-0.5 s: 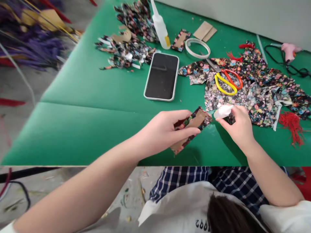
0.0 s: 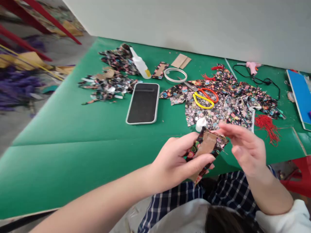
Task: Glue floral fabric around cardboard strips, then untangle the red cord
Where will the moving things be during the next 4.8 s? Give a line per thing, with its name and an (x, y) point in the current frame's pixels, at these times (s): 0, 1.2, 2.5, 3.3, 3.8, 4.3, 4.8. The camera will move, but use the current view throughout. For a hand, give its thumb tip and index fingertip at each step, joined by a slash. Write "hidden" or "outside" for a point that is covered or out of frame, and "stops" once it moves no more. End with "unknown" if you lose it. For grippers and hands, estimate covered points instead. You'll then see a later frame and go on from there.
cardboard strip wrapped in floral fabric: (205, 151) (201, 158) (207, 161) (206, 161) (208, 162) (206, 161) (211, 157)
left hand: (215, 157)/(203, 158) (217, 158)/(206, 154) (215, 166)/(206, 168) (217, 164)/(208, 164) (217, 167)/(205, 166) (216, 161)/(202, 161) (217, 164)/(207, 164)
right hand: (232, 152)/(224, 129) (227, 159)/(212, 152) (230, 162)/(212, 144) (239, 155)/(224, 133) (232, 164)/(214, 139) (230, 164)/(214, 137) (218, 142)/(213, 144)

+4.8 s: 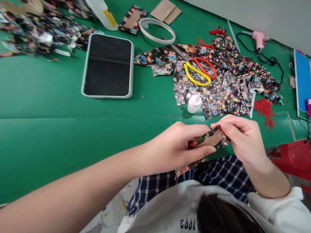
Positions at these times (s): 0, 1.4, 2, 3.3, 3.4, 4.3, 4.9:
left hand: (212, 151)/(200, 152) (210, 149)/(202, 153) (209, 150)/(201, 154) (211, 148)/(201, 150) (211, 148)/(201, 149) (208, 144)/(194, 146) (207, 144)/(197, 147)
right hand: (217, 126)/(210, 128) (216, 128)/(209, 134) (219, 128)/(209, 132) (221, 123)/(214, 134) (224, 120)/(214, 131) (213, 128)/(213, 133) (212, 129)/(212, 132)

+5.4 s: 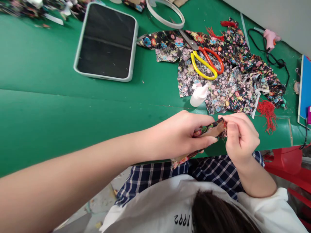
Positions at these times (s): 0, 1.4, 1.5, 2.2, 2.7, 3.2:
cardboard strip wrapped in floral fabric: (204, 135) (204, 132) (204, 131) (207, 129) (205, 130) (205, 130)
left hand: (212, 140)/(201, 139) (214, 135)/(197, 134) (213, 135)/(198, 133) (215, 136)/(200, 138) (214, 133)/(199, 134) (213, 132)/(196, 131)
right hand: (225, 125)/(218, 121) (307, 205)/(295, 161) outside (221, 124)/(219, 125) (222, 125)/(225, 112) (230, 161)/(230, 121)

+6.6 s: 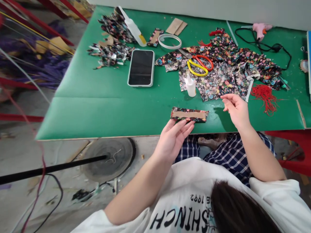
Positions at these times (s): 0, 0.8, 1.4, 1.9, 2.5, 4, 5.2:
cardboard strip wrapped in floral fabric: (190, 115) (186, 118) (188, 118) (195, 118) (190, 119) (192, 116) (192, 116)
small glue bottle with yellow label: (190, 86) (190, 86) (190, 86) (190, 86) (190, 86) (190, 86) (208, 100)
left hand: (187, 122)/(182, 119) (214, 131)/(209, 112) (211, 132)/(210, 114) (200, 126)/(201, 115) (202, 131)/(207, 125) (178, 98)/(175, 81) (191, 120)/(178, 94)
right hand: (223, 99)/(221, 99) (220, 103)/(222, 102) (217, 106)/(219, 102) (218, 102)/(217, 100) (209, 97)/(206, 92) (208, 91)/(207, 105) (207, 93)/(209, 95)

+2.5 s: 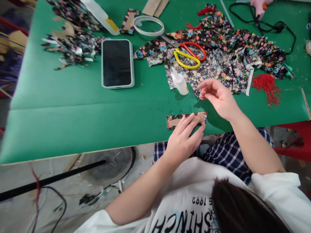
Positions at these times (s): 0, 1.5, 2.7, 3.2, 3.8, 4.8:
cardboard strip wrapped in floral fabric: (185, 120) (186, 120) (186, 120) (193, 122) (197, 120) (195, 113)
small glue bottle with yellow label: (180, 83) (180, 83) (204, 97) (211, 102) (216, 102) (229, 90)
left hand: (200, 133)/(205, 126) (167, 99)/(159, 77) (183, 130)/(160, 100) (211, 132)/(214, 115) (212, 132)/(217, 115) (195, 120)/(199, 113)
right hand: (204, 94)/(200, 88) (203, 88)/(203, 104) (201, 92)/(205, 92) (197, 99)/(210, 98) (201, 97)/(213, 100) (208, 95)/(210, 68)

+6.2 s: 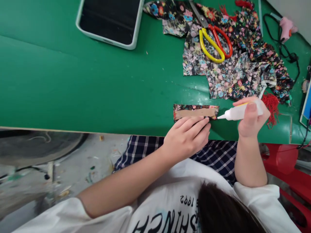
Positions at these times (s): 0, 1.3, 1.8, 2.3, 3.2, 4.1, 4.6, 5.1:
small glue bottle with yellow label: (243, 111) (236, 113) (235, 114) (233, 116) (235, 116) (230, 113) (229, 110) (229, 108)
right hand: (251, 102)/(235, 107) (236, 107)/(228, 110) (231, 109)/(227, 111) (224, 114)/(224, 114) (223, 117)/(226, 113) (222, 116)/(222, 112) (221, 113)/(221, 109) (224, 111)/(222, 107)

